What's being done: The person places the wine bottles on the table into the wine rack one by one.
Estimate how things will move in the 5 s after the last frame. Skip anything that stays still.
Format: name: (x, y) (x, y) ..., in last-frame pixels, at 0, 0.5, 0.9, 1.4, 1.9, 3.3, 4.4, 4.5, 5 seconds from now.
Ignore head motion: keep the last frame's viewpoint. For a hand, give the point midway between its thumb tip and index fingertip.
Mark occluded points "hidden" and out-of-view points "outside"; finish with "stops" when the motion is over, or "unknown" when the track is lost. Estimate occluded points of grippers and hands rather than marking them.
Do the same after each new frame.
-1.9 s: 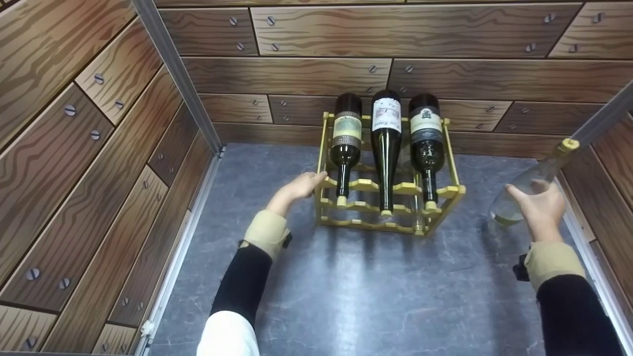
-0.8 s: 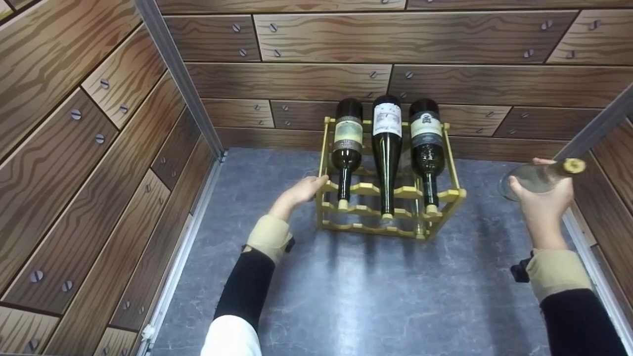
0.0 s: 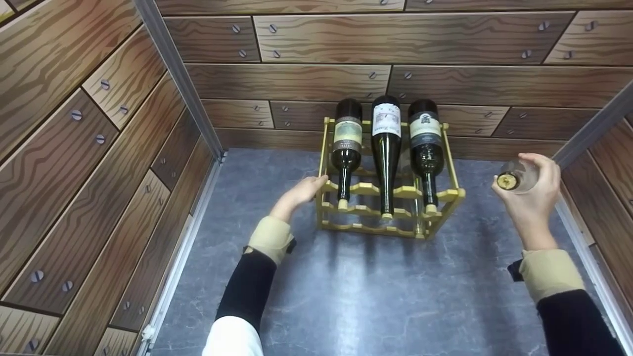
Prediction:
clear wine bottle with yellow and white label: (518, 176) (510, 176) (492, 179) (471, 186) (463, 187) (460, 179) (456, 180) (455, 180) (449, 185)
left hand: (340, 188) (338, 187) (339, 187) (339, 186) (336, 186) (401, 179) (431, 247) (432, 250) (435, 257)
right hand: (512, 173) (508, 171) (488, 174) (462, 186) (455, 186) (451, 180) (444, 184) (441, 187) (432, 194)

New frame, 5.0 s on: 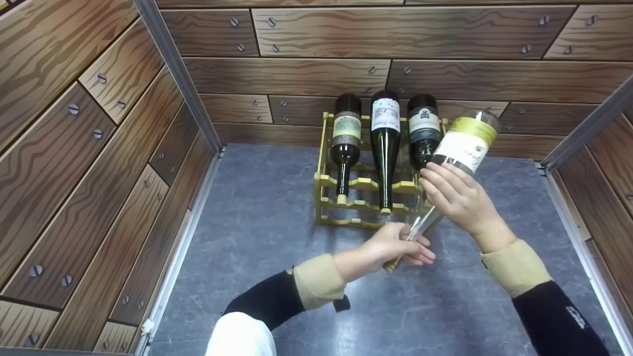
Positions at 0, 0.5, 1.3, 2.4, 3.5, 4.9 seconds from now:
clear wine bottle with yellow and white label: (447, 180) (445, 180) (440, 175) (425, 157) (408, 173) (371, 240)
left hand: (433, 252) (428, 255) (424, 247) (412, 231) (392, 240) (323, 263)
right hand: (430, 189) (428, 190) (421, 187) (435, 161) (463, 167) (457, 188)

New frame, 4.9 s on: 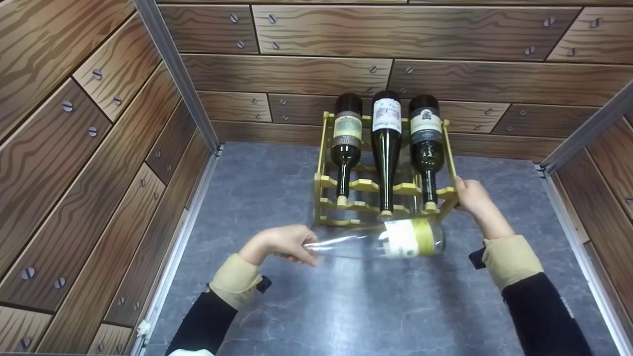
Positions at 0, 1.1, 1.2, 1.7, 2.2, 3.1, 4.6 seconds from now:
clear wine bottle with yellow and white label: (371, 242) (347, 223) (347, 223) (350, 219) (367, 212) (376, 196) (379, 187)
left hand: (323, 265) (314, 260) (314, 260) (322, 260) (351, 264) (386, 250) (395, 225)

